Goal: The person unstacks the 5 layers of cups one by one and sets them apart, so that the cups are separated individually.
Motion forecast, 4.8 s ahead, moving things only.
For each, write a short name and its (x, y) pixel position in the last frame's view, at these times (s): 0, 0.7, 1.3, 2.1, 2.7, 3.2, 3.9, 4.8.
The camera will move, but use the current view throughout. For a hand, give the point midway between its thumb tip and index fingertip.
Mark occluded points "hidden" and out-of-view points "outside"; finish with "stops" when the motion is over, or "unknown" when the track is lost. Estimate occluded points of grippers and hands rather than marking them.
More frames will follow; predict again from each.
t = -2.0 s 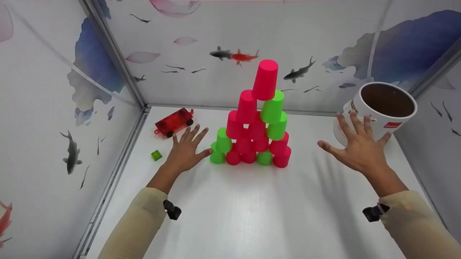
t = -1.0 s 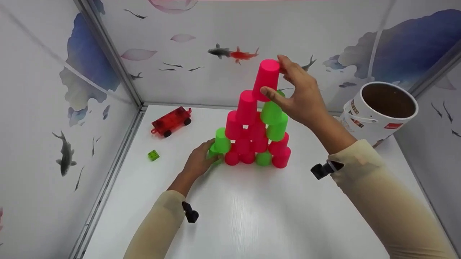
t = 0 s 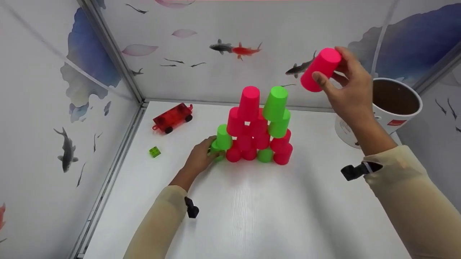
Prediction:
pink plastic cup: (321, 69) (326, 147) (320, 154) stops
green plastic cup: (275, 104) (275, 104) (275, 104) (275, 104) (277, 103) (299, 101) (351, 141) (337, 157)
right hand: (324, 66) (330, 144) (322, 152) (311, 108) (277, 102) (301, 100) (352, 138) (341, 155)

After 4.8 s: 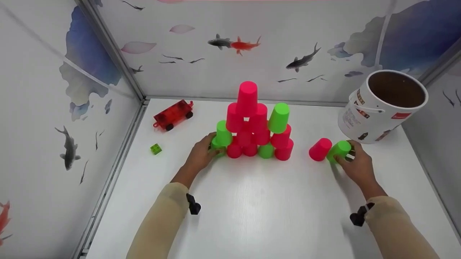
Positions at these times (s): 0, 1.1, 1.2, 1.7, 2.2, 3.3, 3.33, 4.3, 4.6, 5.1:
pink plastic cup: (247, 99) (247, 99) (247, 99) (251, 95) (290, 87) (362, 125) (363, 126) (355, 154) stops
right hand: (343, 150) (264, 95) (257, 93) (253, 93) (293, 83) (365, 119) (367, 121) (359, 152) stops

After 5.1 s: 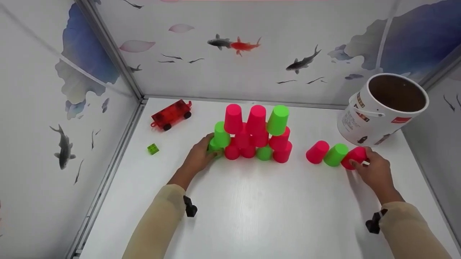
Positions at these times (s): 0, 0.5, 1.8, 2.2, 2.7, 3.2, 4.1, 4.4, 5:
green plastic cup: (277, 120) (277, 120) (277, 120) (277, 120) (277, 120) (277, 120) (274, 119) (281, 117) (314, 126)
right hand: (357, 157) (357, 157) (358, 157) (357, 158) (361, 146) (315, 119) (280, 117) (289, 115) (321, 123)

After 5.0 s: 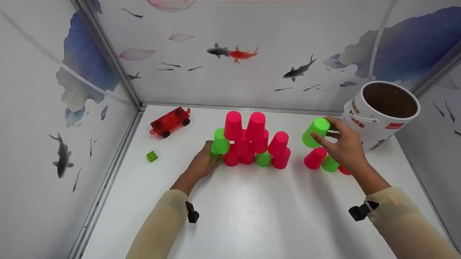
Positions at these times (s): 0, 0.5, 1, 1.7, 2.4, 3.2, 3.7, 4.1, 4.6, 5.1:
green plastic cup: (316, 132) (328, 150) (324, 167) (320, 173) stops
pink plastic cup: (256, 126) (256, 126) (256, 126) (256, 126) (256, 126) (256, 126) (255, 125) (263, 123) (298, 128) (332, 146)
right hand: (318, 130) (330, 147) (328, 163) (322, 172) (320, 160) (268, 130) (258, 125) (267, 123) (302, 126) (335, 143)

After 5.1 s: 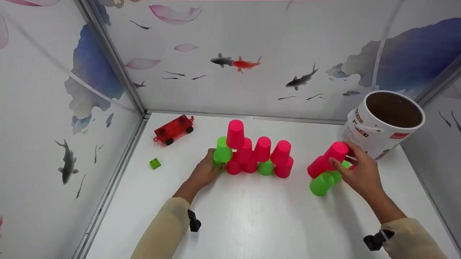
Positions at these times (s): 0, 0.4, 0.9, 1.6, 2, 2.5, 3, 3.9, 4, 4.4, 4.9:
pink plastic cup: (334, 155) (348, 169) (346, 180) (341, 187) (337, 187) stops
pink plastic cup: (236, 135) (236, 135) (236, 135) (236, 135) (236, 135) (236, 135) (236, 135) (238, 133) (240, 131) (259, 126) (286, 131)
right hand: (338, 152) (350, 165) (347, 178) (343, 185) (340, 173) (302, 141) (260, 136) (239, 132) (241, 131) (261, 126) (289, 127)

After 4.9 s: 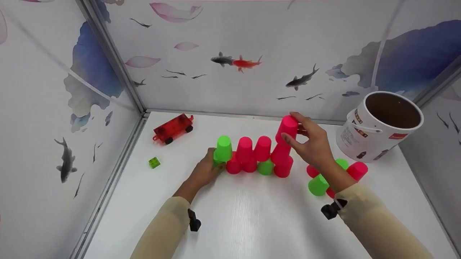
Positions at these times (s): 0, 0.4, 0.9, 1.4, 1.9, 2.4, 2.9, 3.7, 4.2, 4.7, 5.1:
pink plastic cup: (287, 130) (308, 139) (336, 152) (361, 169) (365, 183) (360, 191) stops
pink plastic cup: (280, 153) (280, 153) (280, 153) (280, 153) (280, 153) (280, 153) (280, 153) (280, 153) (281, 151) (288, 153) (307, 166)
right hand: (289, 127) (311, 135) (338, 148) (363, 165) (365, 178) (362, 188) (361, 179) (294, 149) (285, 148) (292, 150) (312, 162)

